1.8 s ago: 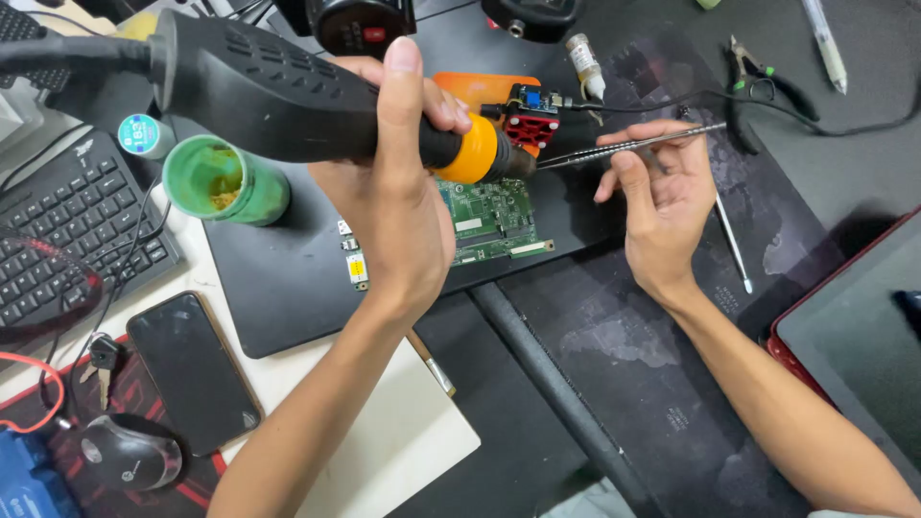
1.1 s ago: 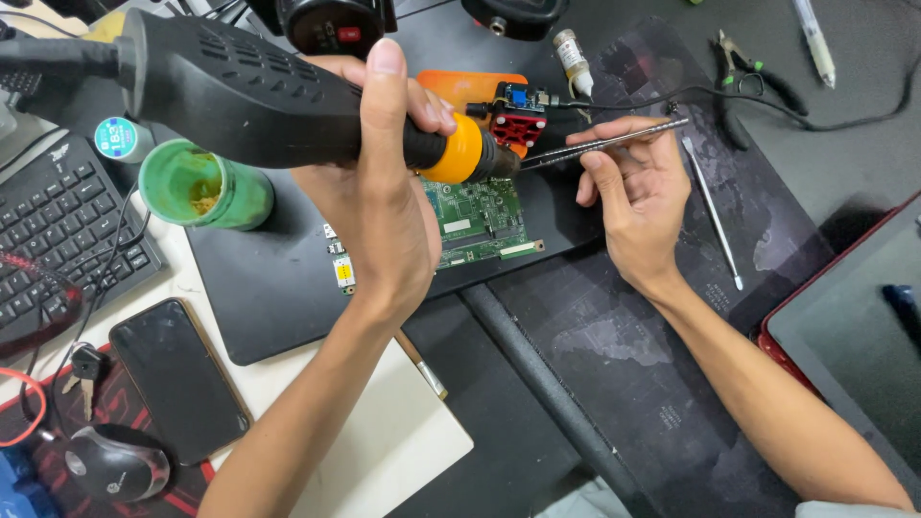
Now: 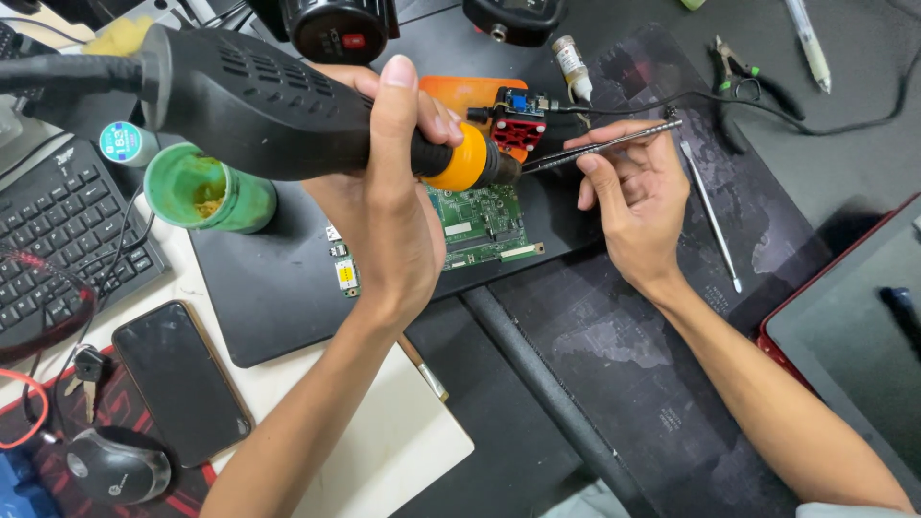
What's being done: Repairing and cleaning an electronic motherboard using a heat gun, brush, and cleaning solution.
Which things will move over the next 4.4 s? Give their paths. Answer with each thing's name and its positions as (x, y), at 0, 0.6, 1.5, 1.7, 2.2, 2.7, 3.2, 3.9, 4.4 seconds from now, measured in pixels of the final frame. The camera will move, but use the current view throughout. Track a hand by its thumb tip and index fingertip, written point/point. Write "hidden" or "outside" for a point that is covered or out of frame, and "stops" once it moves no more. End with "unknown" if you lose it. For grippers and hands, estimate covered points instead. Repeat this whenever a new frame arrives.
black heat gun with orange collar: (285, 115) (243, 101) (279, 108) (282, 109) (288, 116) (282, 116) (278, 117) (279, 111) (294, 116)
metal tweezers: (602, 145) (602, 147) (606, 149) (607, 152) (602, 156) (597, 152) (595, 156) (593, 140) (585, 133)
left hand: (398, 75)/(384, 106) (364, 60)/(352, 92) (398, 69)/(383, 97) (400, 66)/(389, 94) (409, 78)/(389, 103) (405, 80)/(384, 103) (406, 77)/(385, 105) (402, 70)/(386, 98) (413, 77)/(396, 104)
right hand: (588, 156)/(602, 133) (594, 155)/(607, 135) (591, 161)/(605, 136) (592, 162)/(606, 140) (587, 167)/(603, 144) (584, 163)/(598, 138) (581, 167)/(595, 143) (574, 159)/(589, 126) (568, 154)/(581, 123)

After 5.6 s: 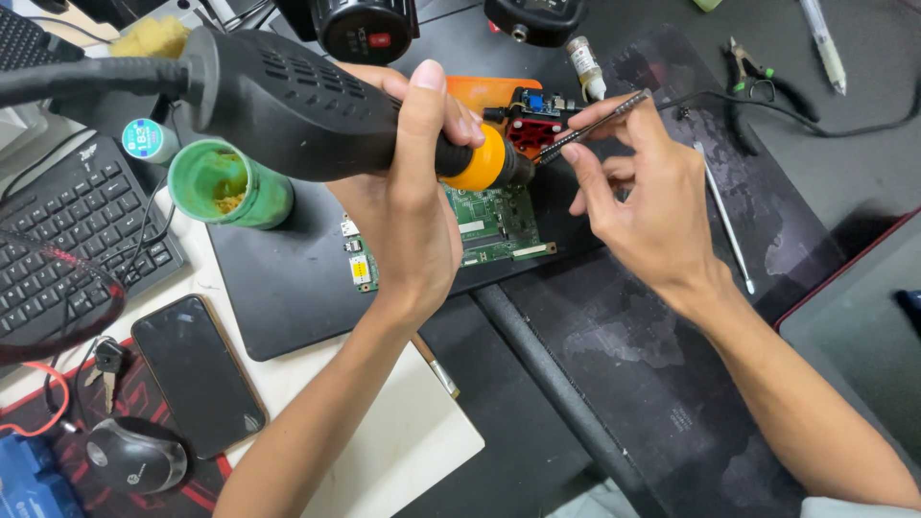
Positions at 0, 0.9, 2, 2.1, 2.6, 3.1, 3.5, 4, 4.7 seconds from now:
black heat gun with orange collar: (317, 115) (287, 110) (179, 92) (181, 92) (287, 91) (282, 90) (281, 93) (271, 86) (279, 85)
metal tweezers: (590, 128) (604, 130) (557, 111) (567, 116) (623, 143) (611, 144) (615, 146) (619, 148) (608, 151)
left hand: (431, 76)/(410, 102) (403, 70)/(387, 100) (296, 22)/(301, 68) (298, 23)/(302, 70) (391, 57)/(386, 90) (391, 55)/(377, 83) (392, 58)/(379, 85) (380, 51)/(376, 90) (385, 54)/(379, 87)
right hand: (568, 151)/(584, 117) (588, 146)/(602, 116) (536, 127)/(553, 97) (548, 132)/(565, 98) (612, 151)/(630, 127) (595, 156)/(610, 131) (599, 154)/(621, 132) (603, 157)/(624, 141) (586, 163)/(607, 139)

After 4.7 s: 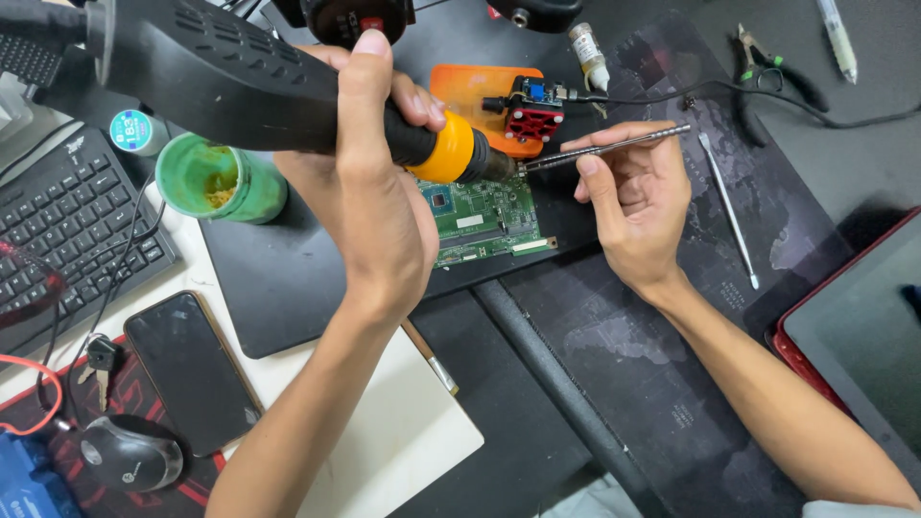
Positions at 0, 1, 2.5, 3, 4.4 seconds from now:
black heat gun with orange collar: (258, 85) (237, 117) (255, 96) (246, 95) (260, 87)
metal tweezers: (606, 148) (656, 127) (605, 178) (593, 167) (681, 161)
left hand: (368, 52)/(364, 85) (308, 61)/(352, 130) (362, 51)/(357, 81) (355, 48)/(351, 79) (363, 49)/(369, 95)
right hand: (584, 161)/(605, 136) (734, 171)/(667, 128) (561, 186)/(582, 175) (563, 181)/(575, 167) (660, 158)/(688, 136)

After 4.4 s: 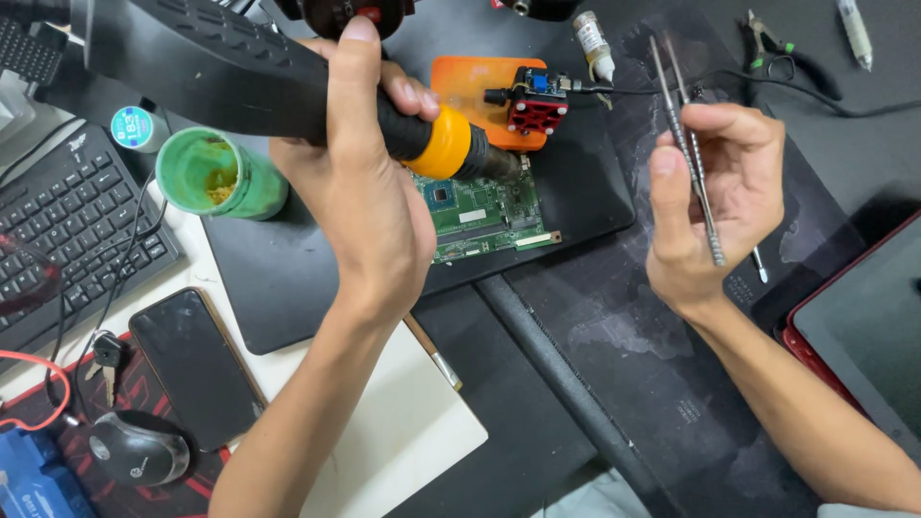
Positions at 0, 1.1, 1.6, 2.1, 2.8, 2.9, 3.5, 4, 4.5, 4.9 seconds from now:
metal tweezers: (688, 151) (613, 133) (611, 133) (600, 138) stops
right hand: (665, 148)/(695, 126) (580, 156)/(605, 127) (579, 155)/(602, 128) (571, 158)/(590, 128) stops

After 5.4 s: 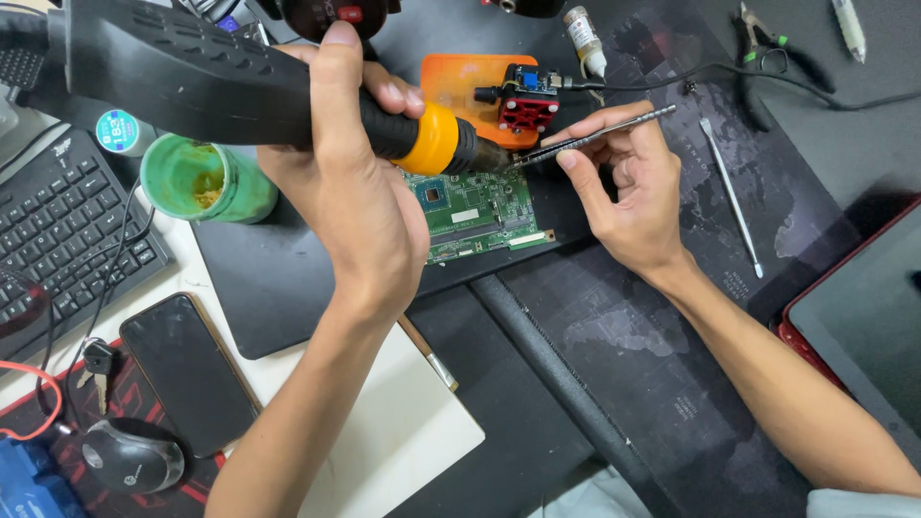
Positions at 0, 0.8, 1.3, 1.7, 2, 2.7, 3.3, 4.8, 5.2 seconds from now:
metal tweezers: (594, 135) (642, 87) (577, 77) (568, 67) (567, 69) (663, 110) (624, 116) (598, 125) (596, 127)
small red and black fan module with knob and cable: (528, 98) (528, 98) (524, 81) (508, 75) stops
right hand: (566, 154)/(582, 125) (615, 102)/(623, 95) (542, 103)/(551, 43) (529, 89)/(536, 32) (526, 97)/(535, 23) (622, 129)/(652, 95) (610, 122)/(630, 105) (568, 138)/(588, 116) (567, 141)/(590, 118)

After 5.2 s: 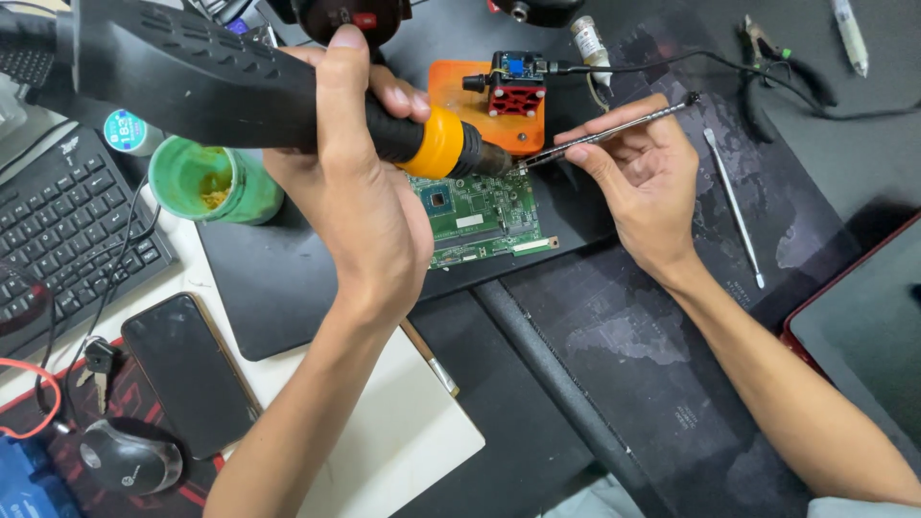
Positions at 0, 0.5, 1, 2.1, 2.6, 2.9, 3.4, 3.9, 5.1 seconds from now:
black heat gun with orange collar: (237, 86) (246, 95) (235, 92) (175, 86) (232, 91) stops
metal tweezers: (603, 135) (603, 136) (603, 135) (595, 104) (611, 137) (604, 139) stops
left hand: (345, 49)/(348, 86) (351, 54)/(354, 91) (342, 48)/(344, 87) (274, 24)/(293, 71) (338, 48)/(344, 91) (342, 51)/(345, 93) (337, 50)/(343, 94) (342, 53)/(338, 83) (334, 53)/(338, 90)
right hand: (574, 149)/(597, 127) (574, 149)/(594, 127) (577, 148)/(596, 127) (577, 112)/(600, 89) (586, 148)/(609, 124) (578, 151)/(599, 127) (575, 155)/(597, 132) stops

